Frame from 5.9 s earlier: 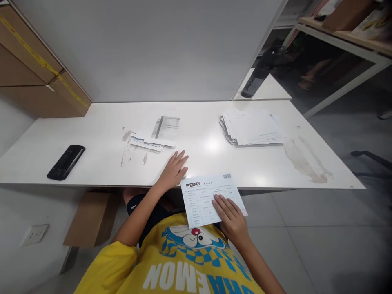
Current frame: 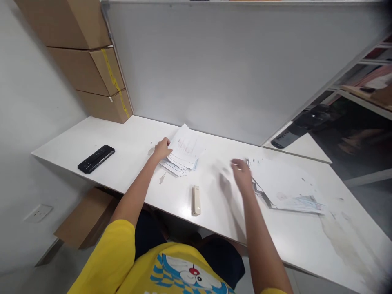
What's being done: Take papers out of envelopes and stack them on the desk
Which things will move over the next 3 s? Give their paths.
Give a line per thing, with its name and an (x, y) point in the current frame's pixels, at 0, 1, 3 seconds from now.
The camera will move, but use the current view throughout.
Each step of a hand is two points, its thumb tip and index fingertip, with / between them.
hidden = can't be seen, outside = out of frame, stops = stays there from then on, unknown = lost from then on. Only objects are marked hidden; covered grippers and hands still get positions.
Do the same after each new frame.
white papers with black text: (186, 145) (190, 150) (194, 157)
left hand: (170, 151)/(170, 144) (171, 151)/(172, 147) (200, 153)/(197, 149)
right hand: (225, 160)/(225, 155) (192, 167)/(196, 159) (212, 162)/(209, 157)

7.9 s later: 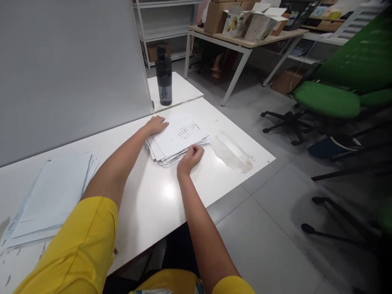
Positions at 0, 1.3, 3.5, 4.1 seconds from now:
pale blue sheets with PONY logo: (52, 192) (84, 188) (167, 287) outside
right hand: (190, 148)/(188, 145) (186, 160)/(179, 155) (196, 269)/(181, 246) (174, 291)/(176, 256)

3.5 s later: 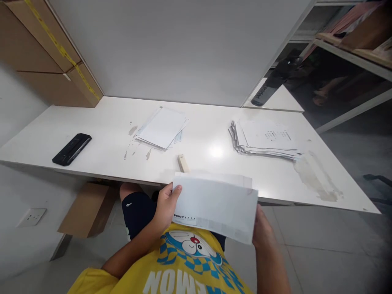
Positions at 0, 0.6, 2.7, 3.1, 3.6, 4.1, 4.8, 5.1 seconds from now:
pale blue sheets with PONY logo: (214, 206) (207, 206) (270, 134) stops
printed table form with red stamp: (162, 127) (162, 127) (162, 127) (162, 125) (224, 176) (211, 184) hidden hidden
blank white sheets: hidden hidden hidden hidden (165, 120) (166, 124) (232, 174) (223, 169)
left hand: (183, 184)/(186, 185) (179, 200)/(180, 193) (176, 159)/(176, 148) (161, 146)/(163, 143) (175, 179)/(176, 184) (166, 143)/(165, 138) (200, 197)/(206, 199) (194, 191)/(202, 190)
right hand: (250, 206)/(229, 196) (227, 206)/(224, 198) (276, 168)/(278, 163) (249, 177)/(249, 175) (225, 180)/(222, 164) (232, 186)/(233, 182) (245, 184)/(239, 184) (242, 186)/(241, 186)

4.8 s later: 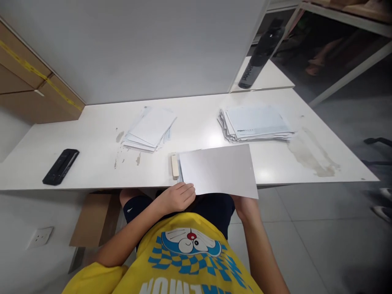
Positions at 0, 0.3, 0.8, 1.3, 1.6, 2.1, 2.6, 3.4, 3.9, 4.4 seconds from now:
blank white sheets: (219, 171) (210, 166) (228, 156) (228, 155) (237, 159) (214, 166) (212, 192) (208, 187) (225, 163) (253, 123)
pale blue sheet with PONY logo: hidden hidden hidden hidden hidden hidden (153, 127) (153, 127) (153, 127) (162, 130)
left hand: (193, 197)/(200, 198) (188, 191)/(197, 189) (202, 162)/(186, 147) (197, 159)/(196, 160) (212, 170)/(212, 169) (190, 175)/(186, 161) (170, 188)/(168, 180) (172, 177)/(180, 179) (174, 174)/(178, 178) (157, 146)/(161, 139)
right hand: (237, 176)/(233, 176) (235, 179)/(235, 178) (245, 179)/(250, 174) (276, 167)/(263, 156) (248, 158)/(266, 140) (238, 172)/(238, 166) (229, 188)/(229, 184) (231, 185)/(230, 183) unknown

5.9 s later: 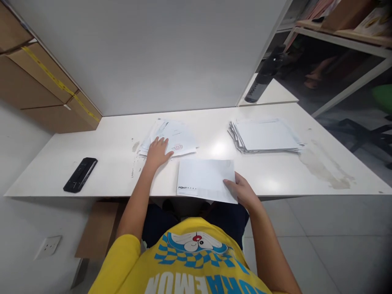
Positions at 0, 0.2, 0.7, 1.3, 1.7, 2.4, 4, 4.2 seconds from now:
pale blue sheet with PONY logo: (206, 180) (210, 183) (219, 184) hidden hidden hidden hidden hidden
pale blue paper with red stamp: (178, 139) (176, 139) (203, 164) (232, 175) (250, 180) (221, 207) (270, 133) (270, 133)
left hand: (173, 152)/(170, 143) (172, 153)/(169, 144) (198, 202)/(194, 193) (204, 176)/(189, 155) (219, 173)/(218, 164) (188, 190)/(186, 182) (183, 192)/(182, 181) (160, 168)/(156, 157)
right hand: (224, 181)/(223, 175) (227, 182)/(225, 175) (234, 180)/(227, 175) (253, 182)/(251, 177) (265, 179)/(268, 173) (240, 202)/(237, 194) unknown

